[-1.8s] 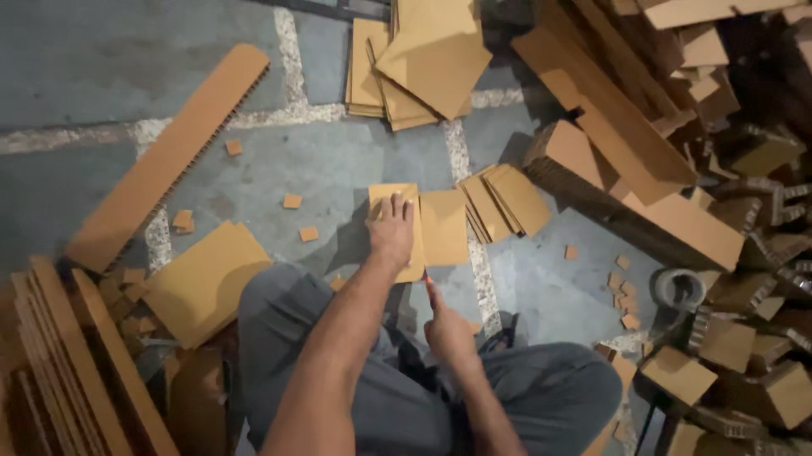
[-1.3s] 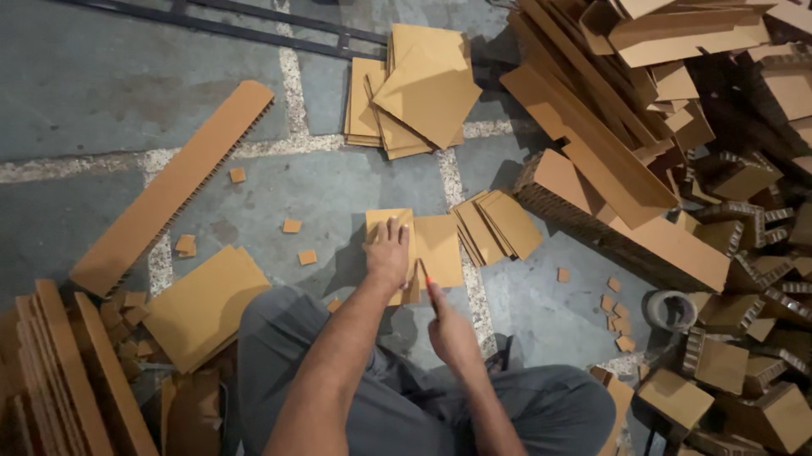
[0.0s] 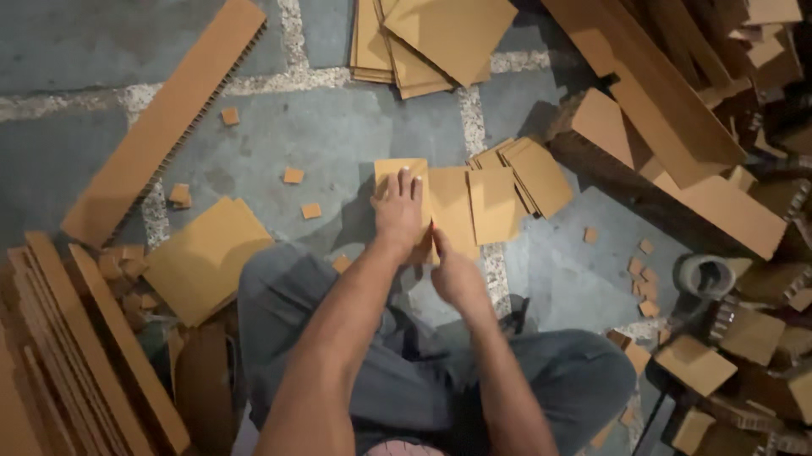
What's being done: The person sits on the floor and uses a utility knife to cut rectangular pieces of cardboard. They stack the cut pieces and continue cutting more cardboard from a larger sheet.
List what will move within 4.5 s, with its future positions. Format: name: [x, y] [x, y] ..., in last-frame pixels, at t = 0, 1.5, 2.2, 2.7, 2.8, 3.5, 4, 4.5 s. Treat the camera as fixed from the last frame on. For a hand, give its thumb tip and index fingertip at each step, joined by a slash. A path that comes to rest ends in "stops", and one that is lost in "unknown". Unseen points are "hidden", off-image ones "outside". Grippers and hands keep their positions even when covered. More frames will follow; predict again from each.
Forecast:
red utility knife: [433, 228] [430, 189] [432, 286] [445, 252] [443, 256] [438, 204] [427, 192] [436, 251]
left hand: [412, 232]/[415, 182] [415, 225]/[416, 188] [410, 252]/[415, 182] [411, 251]/[413, 183] [410, 251]/[412, 182] [407, 246]/[411, 187] [407, 217]/[412, 185] [412, 243]/[414, 179]
right hand: [441, 269]/[438, 228] [431, 219]/[432, 186] [439, 327]/[436, 281] [459, 294]/[457, 253] [455, 293]/[450, 255] [438, 245]/[444, 203] [427, 221]/[432, 192] [442, 291]/[439, 249]

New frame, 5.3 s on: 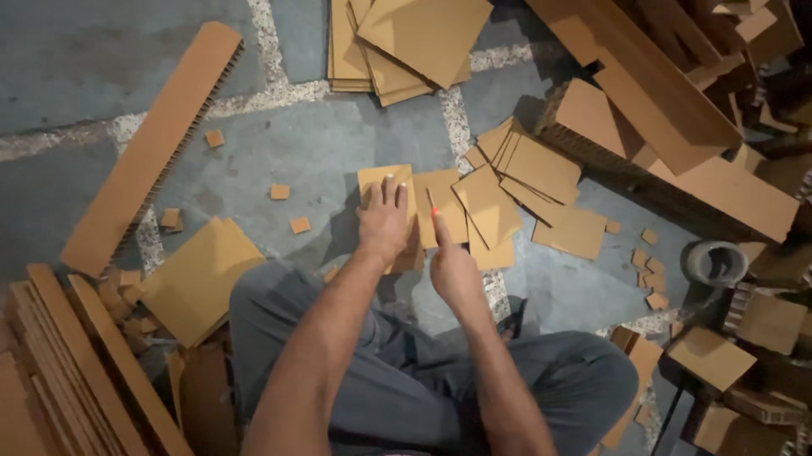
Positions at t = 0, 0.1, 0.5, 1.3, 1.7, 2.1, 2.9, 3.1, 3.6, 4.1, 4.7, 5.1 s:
red utility knife: [435, 213] [425, 199] [416, 189] [427, 283] [433, 265] [430, 240] [419, 195] [418, 191] [429, 281] [431, 262] [435, 224] [434, 210]
left hand: [401, 229]/[401, 187] [404, 215]/[402, 186] [399, 219]/[403, 188] [401, 254]/[401, 184] [402, 257]/[401, 188] [403, 257]/[402, 187] [401, 220]/[404, 191] [402, 218]/[405, 189] [406, 253]/[404, 183] [403, 257]/[404, 187] [406, 256]/[403, 187] [407, 230]/[405, 187]
right hand: [441, 259]/[440, 217] [430, 239]/[429, 199] [415, 220]/[420, 190] [437, 327]/[430, 283] [451, 303]/[444, 259] [448, 279]/[443, 238] [417, 218]/[419, 194] [415, 224]/[421, 199] [439, 317]/[433, 272] [447, 299]/[439, 257] [446, 257]/[441, 221] [442, 244]/[439, 205]

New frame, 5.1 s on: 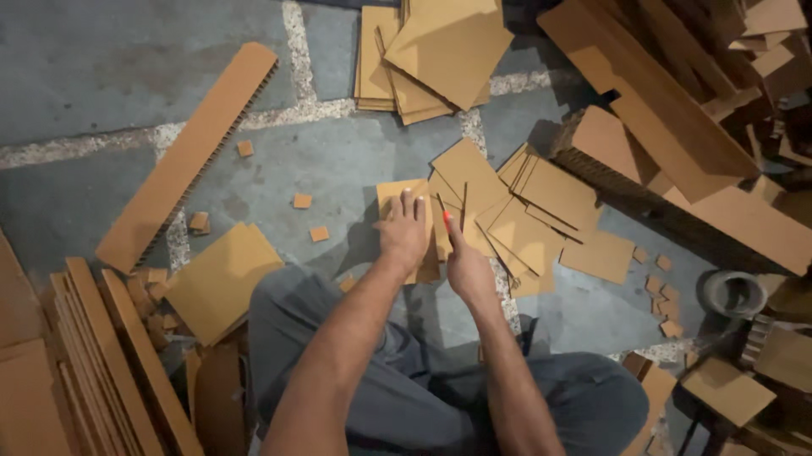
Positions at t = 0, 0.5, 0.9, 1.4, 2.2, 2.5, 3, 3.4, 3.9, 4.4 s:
red utility knife: [447, 218] [430, 202] [447, 280] [455, 235] [443, 301] [463, 324] [466, 312] stops
rectangular cardboard template: [406, 231] [404, 225] [408, 223] [405, 222] [411, 222] [411, 221] [412, 222] [420, 206] [398, 195] [294, 193]
stack of small cut cardboard pieces: [520, 217] [520, 217] [520, 217] [520, 217] [520, 217] [520, 217] [520, 217] [520, 217] [520, 217] [532, 198]
left hand: [419, 237]/[418, 195] [415, 227]/[416, 193] [421, 257]/[419, 190] [421, 248]/[419, 192] [421, 256]/[421, 189] [418, 256]/[402, 205] [391, 235]/[381, 222] [397, 240]/[386, 224] [362, 215]/[356, 209] [400, 229]/[362, 202]
right hand: [453, 252]/[451, 213] [430, 231]/[433, 207] [453, 321]/[449, 278] [460, 271]/[458, 226] [456, 340]/[451, 295] [476, 332]/[474, 302] [430, 278]/[447, 254] [417, 255]/[435, 233] [425, 260]/[441, 238] [550, 210]/[564, 191]

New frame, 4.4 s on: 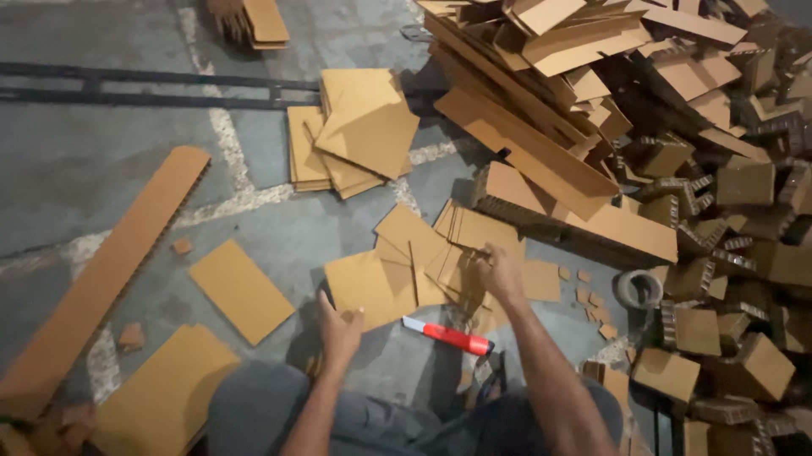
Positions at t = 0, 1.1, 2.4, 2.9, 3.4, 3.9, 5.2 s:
stack of small cut cardboard pieces: [463, 256] [489, 249] [437, 331] [533, 292] [474, 277] [425, 287] [401, 312]
left hand: [358, 305]/[317, 288] [335, 291]/[322, 281] [335, 286]/[322, 276] [331, 288]/[318, 280] [335, 286]/[325, 281] [336, 286]/[324, 279] [369, 314]/[344, 282]
right hand: [480, 262]/[487, 245] [488, 257]/[500, 248] [444, 333]/[450, 305] [542, 294]/[545, 270] [476, 275]/[476, 264] [422, 271]/[426, 261] [425, 312]/[433, 288]

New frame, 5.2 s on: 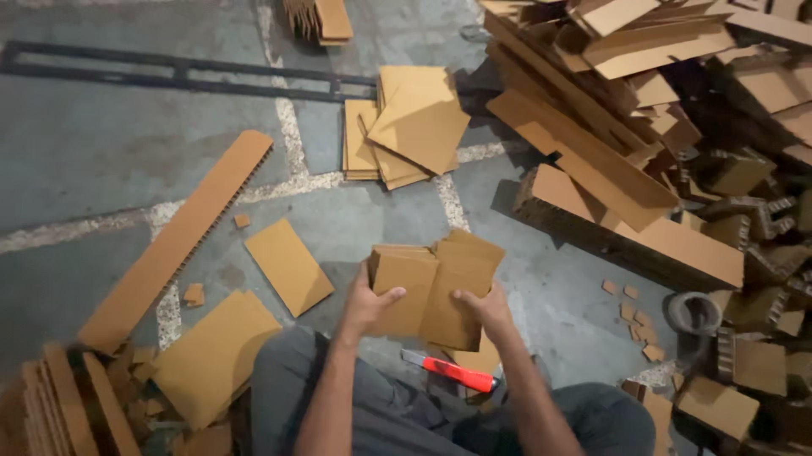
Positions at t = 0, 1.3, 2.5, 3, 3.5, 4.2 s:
stack of small cut cardboard pieces: [434, 291] [457, 290] [452, 278] [449, 284] [464, 288] [478, 285]
left hand: [403, 286]/[382, 254] [414, 281]/[422, 241] [435, 324]/[421, 257] [432, 319]/[431, 272] [461, 272]/[450, 234] [490, 279]/[477, 248]
right hand: [457, 292]/[467, 271] [461, 316]/[469, 264] [443, 315]/[455, 265] [441, 309]/[443, 271] [450, 323]/[462, 279] [453, 320]/[476, 266]

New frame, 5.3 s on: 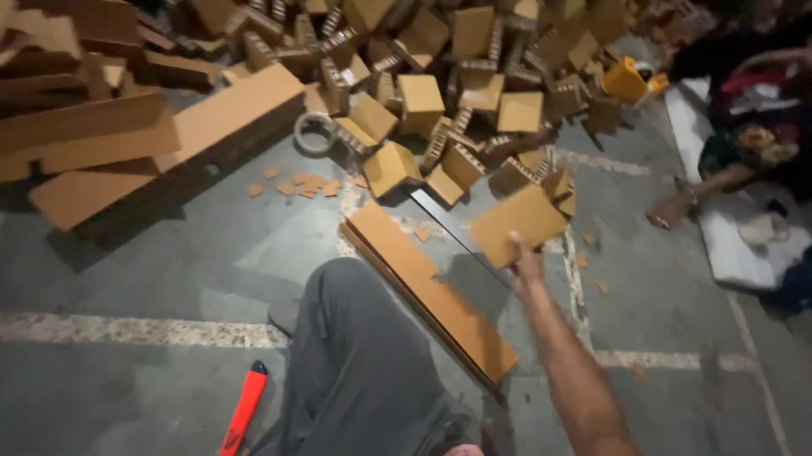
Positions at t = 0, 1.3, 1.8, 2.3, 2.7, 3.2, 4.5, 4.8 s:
red utility knife: [244, 410] [244, 410] [244, 410] [249, 406] [254, 402] [259, 450] [259, 450] hidden
stack of small cut cardboard pieces: [518, 225] [610, 295] [627, 306] [627, 306] hidden hidden hidden hidden
pile of large cardboard sheets: outside outside outside outside outside outside [163, 405] [165, 376]
right hand: [513, 234]/[515, 227] [634, 298]/[651, 337] [502, 322]/[511, 308] [254, 405]/[237, 395] [287, 394]/[265, 375] [252, 407]/[227, 386] [200, 356]/[205, 328] [179, 385]/[173, 353]

